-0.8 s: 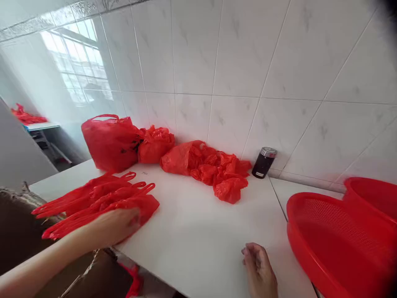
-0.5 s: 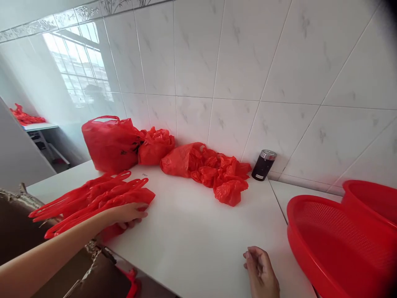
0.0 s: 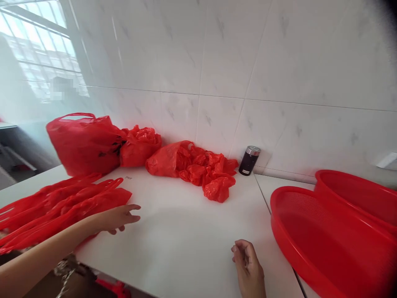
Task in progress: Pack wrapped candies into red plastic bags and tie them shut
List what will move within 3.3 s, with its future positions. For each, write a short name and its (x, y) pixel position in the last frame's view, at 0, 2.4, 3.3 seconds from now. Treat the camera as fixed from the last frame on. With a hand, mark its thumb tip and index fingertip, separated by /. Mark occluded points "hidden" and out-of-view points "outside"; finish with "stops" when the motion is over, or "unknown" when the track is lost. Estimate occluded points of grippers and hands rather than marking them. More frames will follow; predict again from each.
red plastic bag: (218, 188) (201, 240) (212, 261)
left hand: (141, 216)/(139, 209) (185, 223)/(179, 213) (195, 238)/(204, 223)
right hand: (235, 246)/(235, 247) (233, 256)/(233, 244) (238, 283)/(226, 246)

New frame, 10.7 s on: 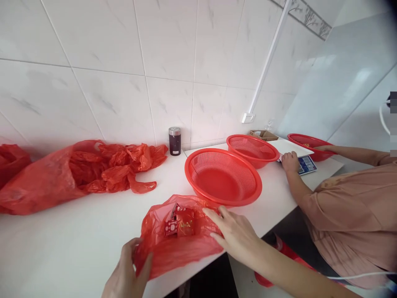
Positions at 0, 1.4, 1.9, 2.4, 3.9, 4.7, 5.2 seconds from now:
red plastic bag: (177, 240) (138, 244) (140, 244) (157, 233) (140, 260) (149, 254) (147, 257)
left hand: (150, 251)/(143, 246) (153, 195)/(148, 180) (145, 192)/(141, 213) (137, 204)/(143, 203) (117, 251)/(121, 250) (128, 255)/(139, 239) (128, 256)/(137, 231)
right hand: (217, 231)/(206, 210) (132, 174)/(129, 170) (145, 202)/(146, 196) (149, 199)/(141, 198) (154, 238)/(156, 230) (170, 229)/(164, 229) (159, 224)/(159, 222)

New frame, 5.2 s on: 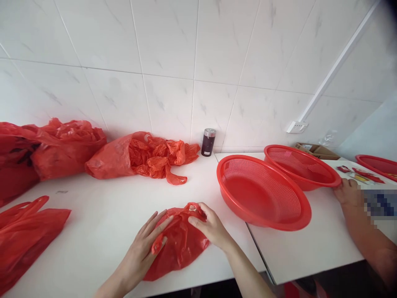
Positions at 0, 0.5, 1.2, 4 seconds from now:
red plastic bag: (177, 243) (164, 236) (101, 233) outside
left hand: (161, 235)/(170, 216) (119, 233)/(133, 229) (98, 219)/(97, 213) unknown
right hand: (191, 217)/(190, 214) (198, 188)/(202, 200) (200, 204)/(201, 207) outside

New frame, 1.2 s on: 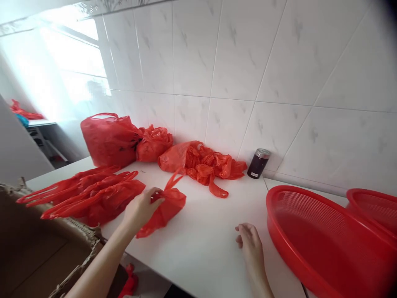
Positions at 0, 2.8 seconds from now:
red plastic bag: (163, 209) (16, 242)
left hand: (163, 197)/(162, 193) (15, 201)/(8, 200)
right hand: (242, 224)/(241, 229) (109, 265)/(105, 250)

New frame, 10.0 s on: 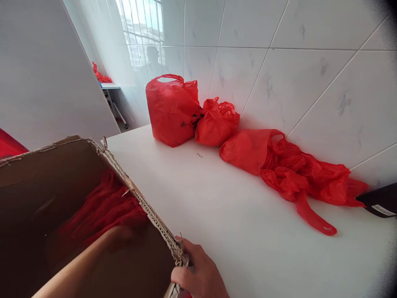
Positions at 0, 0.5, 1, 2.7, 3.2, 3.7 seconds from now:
empty red plastic bag: (284, 182) (284, 182) (284, 182) (286, 271) (307, 279) (323, 295)
right hand: (177, 274)/(174, 243) outside/(164, 273) (356, 223)/(339, 209) outside outside outside

